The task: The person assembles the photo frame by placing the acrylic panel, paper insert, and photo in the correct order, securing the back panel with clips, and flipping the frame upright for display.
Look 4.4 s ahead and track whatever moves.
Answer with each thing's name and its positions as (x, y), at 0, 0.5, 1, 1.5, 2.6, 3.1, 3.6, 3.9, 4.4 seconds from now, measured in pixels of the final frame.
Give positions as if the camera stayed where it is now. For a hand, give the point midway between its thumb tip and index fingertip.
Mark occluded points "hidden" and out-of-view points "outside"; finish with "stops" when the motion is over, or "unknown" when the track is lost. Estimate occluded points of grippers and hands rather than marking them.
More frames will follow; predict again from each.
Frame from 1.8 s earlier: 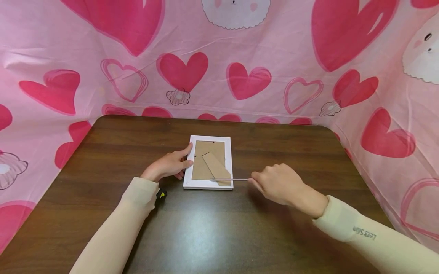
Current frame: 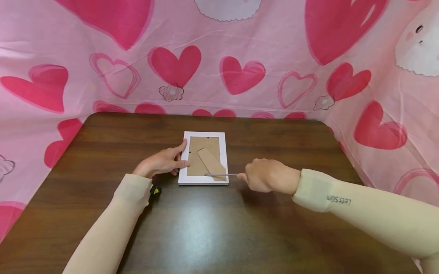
screwdriver with black and yellow handle: (241, 176) (240, 175) (241, 177) (256, 161) (260, 153) (259, 155) (258, 155) (257, 154) (254, 151)
right hand: (249, 185) (248, 184) (248, 186) (259, 167) (264, 158) (262, 160) (262, 160) (263, 159) (261, 155)

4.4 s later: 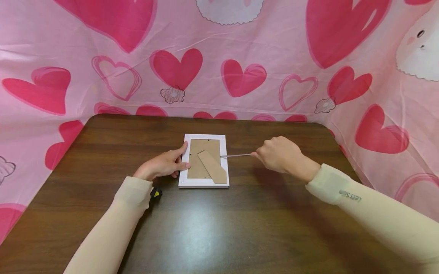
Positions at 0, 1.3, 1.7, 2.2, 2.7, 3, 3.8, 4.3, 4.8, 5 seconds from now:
screwdriver with black and yellow handle: (255, 154) (245, 149) (240, 149) (234, 149) (221, 150) (234, 147) (272, 142) (273, 146) (276, 149) (278, 150)
right hand: (262, 157) (253, 149) (250, 146) (236, 145) (225, 145) (241, 144) (275, 146) (276, 149) (277, 150) (279, 152)

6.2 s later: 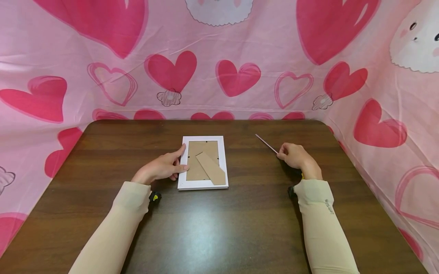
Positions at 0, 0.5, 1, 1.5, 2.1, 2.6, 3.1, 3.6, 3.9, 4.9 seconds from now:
white photo frame: (203, 162) (203, 162) (203, 162) (203, 162) (203, 162) (202, 160) (202, 155) (202, 152) (200, 149) (197, 147)
left hand: (185, 157) (185, 157) (182, 156) (181, 171) (182, 172) (181, 167) (182, 158) (182, 154) (183, 149) (189, 146)
right hand: (281, 157) (281, 151) (274, 143) (258, 136) (241, 124) (243, 126) (242, 127) (237, 127) (235, 127) (228, 128)

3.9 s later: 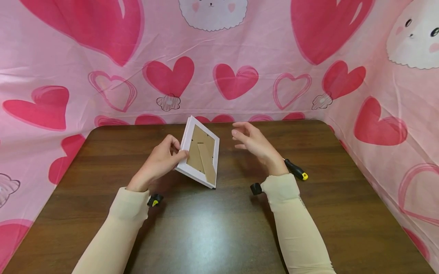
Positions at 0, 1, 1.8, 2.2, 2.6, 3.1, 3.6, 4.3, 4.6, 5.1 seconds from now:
white photo frame: (200, 151) (196, 150) (203, 151) (208, 152) (213, 150) (214, 153) (213, 157) (216, 159) stops
left hand: (181, 152) (187, 150) (203, 156) (207, 160) (213, 164) (219, 173) (223, 176) (208, 165) (205, 168) (202, 172)
right hand: (233, 129) (226, 131) (224, 130) (224, 128) (224, 128) (225, 136) (228, 140) (232, 140) (233, 140) (232, 143)

